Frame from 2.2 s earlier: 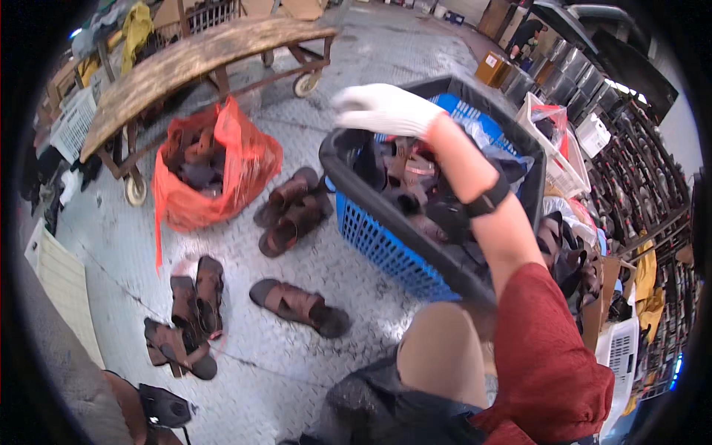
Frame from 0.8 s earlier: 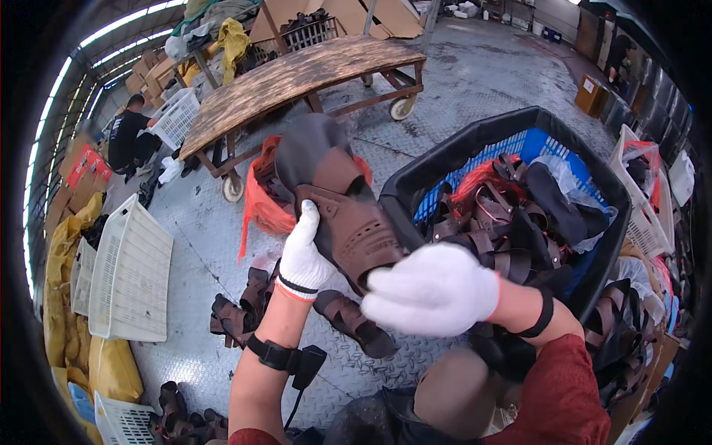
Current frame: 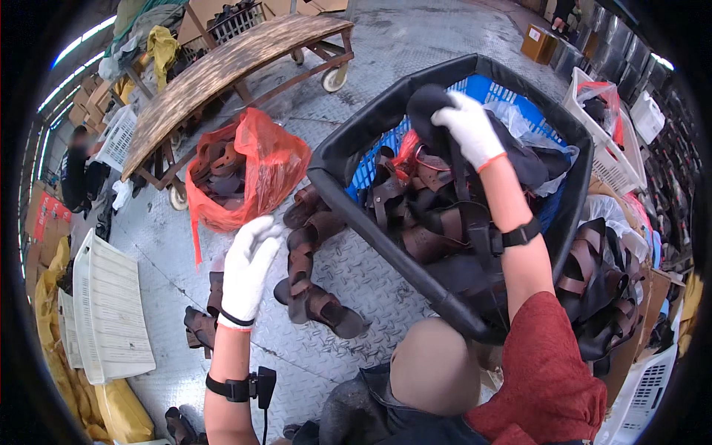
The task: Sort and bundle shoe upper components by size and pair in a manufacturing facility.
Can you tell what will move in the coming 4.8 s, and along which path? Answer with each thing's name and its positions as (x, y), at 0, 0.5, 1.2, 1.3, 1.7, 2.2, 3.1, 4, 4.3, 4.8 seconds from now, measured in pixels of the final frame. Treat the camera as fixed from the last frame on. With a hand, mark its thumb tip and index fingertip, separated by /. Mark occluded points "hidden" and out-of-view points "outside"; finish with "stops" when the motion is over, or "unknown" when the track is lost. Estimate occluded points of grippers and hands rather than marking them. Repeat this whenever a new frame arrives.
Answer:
black-soled sandal upper: (436, 125) (444, 159) hidden hidden hidden hidden hidden hidden hidden hidden
perforated brown sandal upper: hidden hidden (368, 102) (306, 125) (275, 228) (237, 268) (210, 392) (184, 366) stops
brown sandal upper with black insole: (209, 335) (209, 335) (209, 335) (209, 335) (209, 335) (209, 335) (217, 331) (283, 300) (271, 300) (271, 300)
brown sandal upper with riveted strap: hidden hidden hidden hidden hidden hidden (198, 335) (201, 333) (203, 355) (211, 355)
left hand: (272, 242)/(269, 222) (313, 240)/(315, 217) (308, 227)/(294, 192) (296, 199)/(281, 167) (241, 218)/(260, 197) (208, 258)/(229, 231) (208, 389)/(211, 381) (207, 334)/(203, 326) (219, 367)/(210, 364) (222, 378)/(213, 372)
right hand: (436, 122)/(431, 109) (470, 82)/(468, 65) (391, 143)/(392, 130) (361, 170)/(357, 147) (290, 193)/(303, 177) (257, 225)/(256, 231) (217, 324)/(223, 323) (289, 304)/(295, 306) (245, 332)/(247, 318) (217, 339)/(209, 328)

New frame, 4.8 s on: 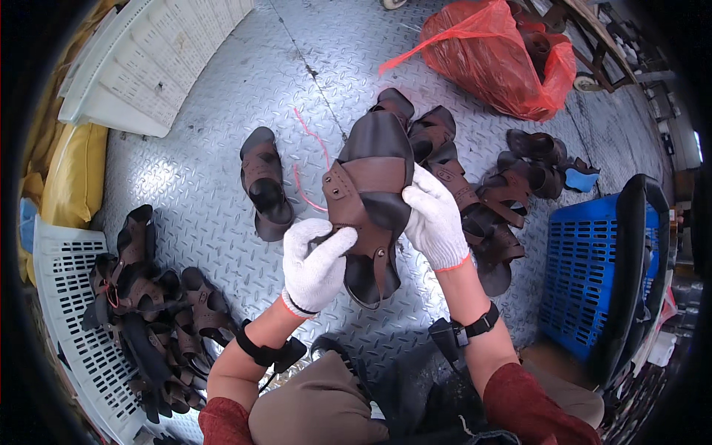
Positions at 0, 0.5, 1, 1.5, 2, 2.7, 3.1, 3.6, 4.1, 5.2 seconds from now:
perforated brown sandal upper: (265, 181) (265, 181) (265, 181) (258, 168) (274, 267) hidden hidden hidden hidden hidden
brown sandal upper with riveted strap: (367, 202) (340, 196) (319, 152) (319, 152) (319, 152) (345, 129) (472, 139) hidden hidden hidden
perforated brown sandal upper: (390, 108) (390, 108) (376, 131) (394, 160) (302, 283) hidden hidden hidden hidden hidden
brown sandal upper with black insole: hidden hidden hidden hidden hidden hidden hidden hidden (633, 255) (685, 238)
left hand: (337, 246)/(353, 235) (308, 221)/(328, 198) (303, 188)/(311, 166) (275, 202)/(266, 175) (317, 284)/(290, 258) (232, 273)/(215, 244) (246, 252)/(236, 214) unknown
right hand: (407, 190)/(392, 159) (404, 208)/(396, 168) (375, 146)/(395, 139) (418, 171)/(419, 148) (322, 287)/(314, 253) (346, 173)/(345, 161) (448, 188)/(446, 166) (658, 260)/(663, 240) (622, 272)/(634, 270) (666, 253)/(664, 245)

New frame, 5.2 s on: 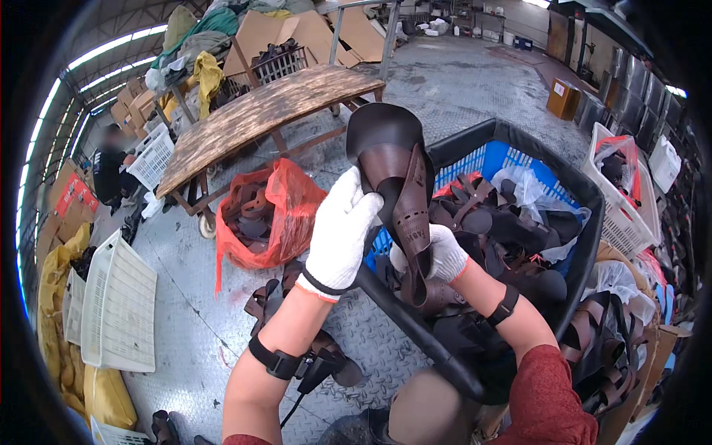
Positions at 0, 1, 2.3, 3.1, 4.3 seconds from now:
brown sandal upper with black insole: (397, 191) (306, 302) (195, 384) (205, 361) (191, 369)
brown sandal upper with black insole: hidden (427, 112) (180, 338) (187, 305) (163, 330)
left hand: (376, 197)/(375, 166) (297, 296)/(286, 283) (186, 361)/(184, 367) (176, 329)/(186, 317) (169, 352)/(170, 346)
right hand: (412, 228)/(395, 232) (457, 172)/(452, 137) (186, 342)/(189, 344) (200, 360)/(198, 337) (235, 276)/(230, 272)

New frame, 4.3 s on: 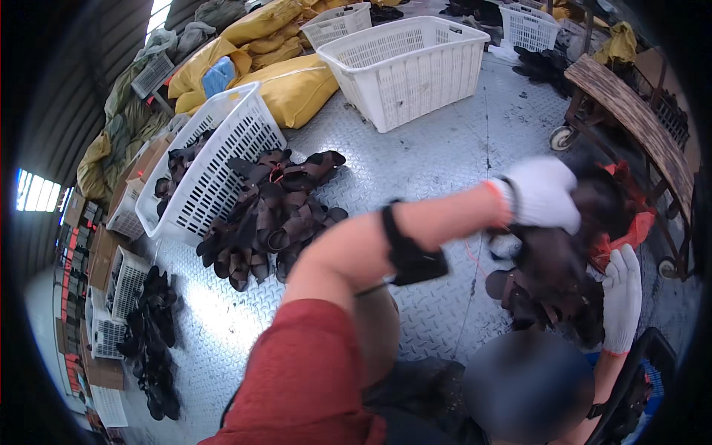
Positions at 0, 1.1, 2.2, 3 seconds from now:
perforated brown sandal upper: hidden hidden (664, 348) (622, 339)
left hand: (572, 224)/(553, 205) (518, 225)/(532, 214) (675, 306)/(670, 308) (621, 305)/(632, 292)

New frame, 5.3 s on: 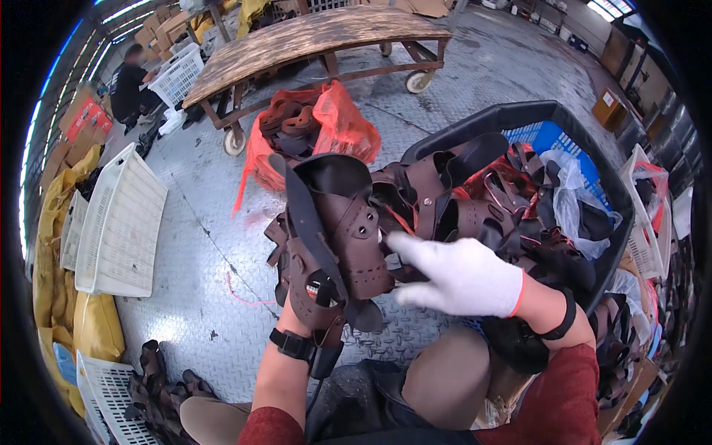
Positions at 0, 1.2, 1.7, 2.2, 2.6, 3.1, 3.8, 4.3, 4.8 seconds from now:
brown sandal upper with metal studs: (345, 228) (293, 247) hidden hidden hidden hidden hidden hidden hidden
bundle of sandal uppers tied with red string: (439, 195) (409, 186) (181, 280) (220, 325) (220, 326) (205, 342) (252, 334) (250, 335) (209, 364)
left hand: (337, 266)/(338, 242) (320, 240)/(323, 238) (180, 291)/(153, 188) (196, 318)/(203, 314) (193, 317)/(200, 317) (168, 339)/(175, 333) (257, 350)/(250, 347) (249, 372)/(255, 349) (218, 368)/(207, 349)
right hand: (413, 289)/(399, 251) (465, 149)/(444, 160) (149, 168)/(151, 181) (223, 294)/(224, 301) (223, 289)/(224, 299) (250, 330)/(242, 323) (263, 317)/(258, 315) (270, 326)/(267, 324) (233, 357)/(221, 351)

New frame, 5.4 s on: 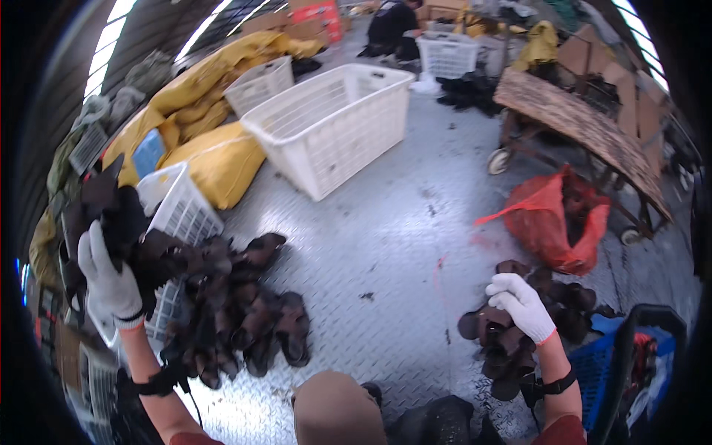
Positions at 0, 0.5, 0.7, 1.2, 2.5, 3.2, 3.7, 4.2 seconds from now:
bundle of sandal uppers tied with red string: (128, 234) (113, 206) (129, 247) hidden hidden hidden hidden hidden
left hand: (107, 259)/(94, 221) (99, 214)/(87, 167) (160, 282)/(159, 256) (300, 334)/(300, 313) unknown
right hand: (501, 298)/(494, 284) (551, 316)/(546, 303) (541, 317)/(534, 307) (538, 342)/(533, 335) (577, 372)/(574, 362) (573, 367)/(570, 358) (587, 350)/(582, 345) (672, 339)/(668, 331)

